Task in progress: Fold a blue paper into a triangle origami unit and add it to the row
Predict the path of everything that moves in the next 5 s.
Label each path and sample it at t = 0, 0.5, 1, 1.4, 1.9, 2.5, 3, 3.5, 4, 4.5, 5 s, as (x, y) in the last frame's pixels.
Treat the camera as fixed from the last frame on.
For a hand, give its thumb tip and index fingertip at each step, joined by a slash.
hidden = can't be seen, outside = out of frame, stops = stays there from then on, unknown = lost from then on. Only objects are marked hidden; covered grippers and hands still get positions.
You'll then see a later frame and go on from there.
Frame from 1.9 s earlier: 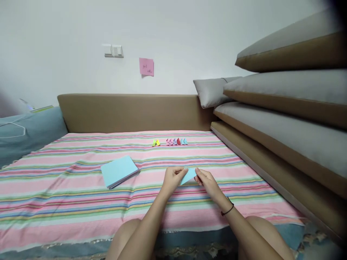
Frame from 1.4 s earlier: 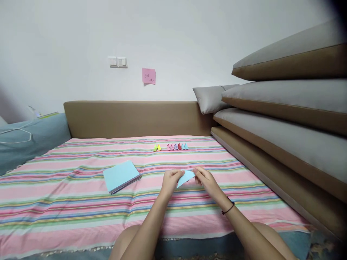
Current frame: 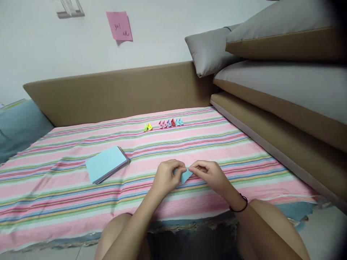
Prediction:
light blue folded origami paper: (187, 175) (184, 163) (187, 165) (186, 163) (187, 162) (184, 162) (189, 168) (200, 164) (204, 167) (195, 163) (195, 160)
left hand: (185, 168)/(187, 172) (187, 165)/(181, 157) (185, 162)/(182, 157) (189, 163)/(188, 156) (187, 165)/(187, 154) (185, 167)/(186, 156) (182, 171)/(188, 156) (195, 174)/(198, 157) (196, 176)/(202, 162) (186, 166)/(193, 158) (190, 166)/(188, 162)
right hand: (190, 169)/(189, 171) (194, 163)/(193, 165) (190, 170)/(189, 165) (189, 168)/(190, 163) (191, 168)/(187, 160) (192, 168)/(186, 162) (193, 166)/(191, 165) (198, 165)/(197, 158) (201, 164)/(197, 156) (198, 165)/(195, 157) (195, 165)/(197, 155)

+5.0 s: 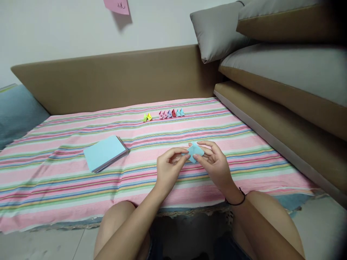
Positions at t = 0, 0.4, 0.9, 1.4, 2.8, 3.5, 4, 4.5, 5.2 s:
light blue folded origami paper: (195, 151) (196, 154) (194, 154) (191, 160) (195, 152) (197, 152) (197, 154) stops
right hand: (196, 156)/(198, 146) (197, 157)/(196, 149) (196, 158)/(194, 150) (194, 160)/(192, 156) (192, 157)/(188, 153) (192, 156)/(188, 153) (192, 156)/(188, 155) (193, 156)/(191, 158) (195, 154)/(193, 155)

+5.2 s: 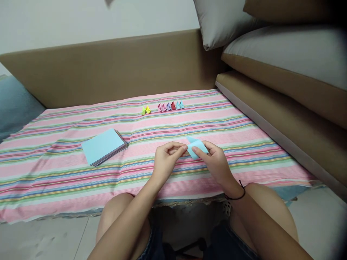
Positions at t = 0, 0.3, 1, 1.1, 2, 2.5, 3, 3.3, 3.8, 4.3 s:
light blue folded origami paper: (197, 148) (195, 148) (188, 148) (187, 148) (190, 151) (190, 153) (192, 154) (191, 157) (190, 156) (192, 151)
left hand: (189, 147)/(188, 148) (186, 145)/(187, 149) (187, 145)/(187, 145) (185, 144)/(185, 145) (190, 150)/(188, 152) (195, 156)/(189, 154) (196, 156)/(187, 156) (192, 151)/(185, 158) (190, 147)/(185, 158) (196, 155)/(192, 152)

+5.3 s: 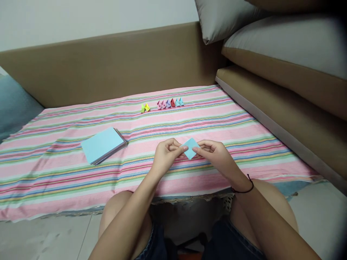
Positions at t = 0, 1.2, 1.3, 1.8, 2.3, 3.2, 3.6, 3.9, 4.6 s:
light blue folded origami paper: (190, 149) (186, 148) (186, 147) (190, 151) (187, 151) (186, 163) (195, 151) (193, 153) (187, 148)
left hand: (190, 148)/(182, 150) (184, 142)/(181, 147) (184, 141)/(180, 146) (189, 146)/(182, 150) (189, 149)/(187, 150) (188, 151)/(177, 162) (193, 152)/(190, 155) (195, 154)/(189, 159) (192, 150)/(188, 150)
right hand: (193, 150)/(192, 150) (191, 151)/(191, 152) (191, 151)/(191, 154) (193, 152)/(197, 160) (192, 151)/(189, 151) (190, 161)/(190, 161) (197, 148)/(197, 150) (197, 149)/(198, 142) (194, 148)/(194, 142)

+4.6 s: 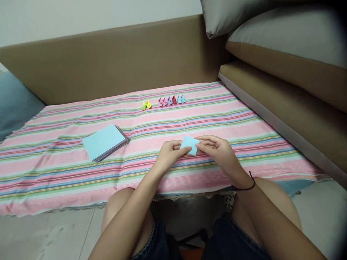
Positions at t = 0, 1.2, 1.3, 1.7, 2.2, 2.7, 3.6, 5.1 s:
light blue folded origami paper: (190, 145) (195, 142) (195, 143) stops
left hand: (194, 147)/(191, 147) (194, 153)/(192, 140) (194, 152)/(192, 141) (192, 148)/(193, 145) (194, 149)/(191, 134) (194, 148)/(191, 128) (192, 149)/(197, 130) (196, 151)/(195, 135)
right hand: (197, 145)/(196, 140) (201, 150)/(199, 142) (202, 150)/(200, 142) (202, 147)/(201, 143) (204, 145)/(205, 143) (203, 145)/(205, 143) (203, 146)/(201, 141) (203, 149)/(203, 142)

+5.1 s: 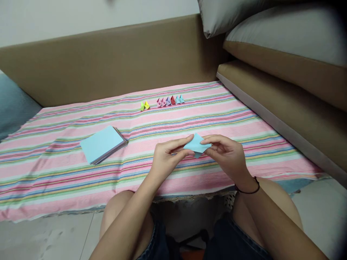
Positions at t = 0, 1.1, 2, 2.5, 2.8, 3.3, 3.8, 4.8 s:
left hand: (195, 153)/(194, 136) (186, 146)/(189, 146) (190, 143)/(189, 135) (190, 145)/(187, 139) (190, 144)/(187, 140) (190, 145)/(187, 140) (191, 147)/(186, 140) (193, 148)/(186, 141)
right hand: (203, 150)/(202, 144) (196, 154)/(196, 140) (195, 148)/(193, 145) (194, 148)/(191, 141) (194, 148)/(190, 141) (194, 148)/(190, 141) (194, 148)/(190, 141) (195, 146)/(202, 130)

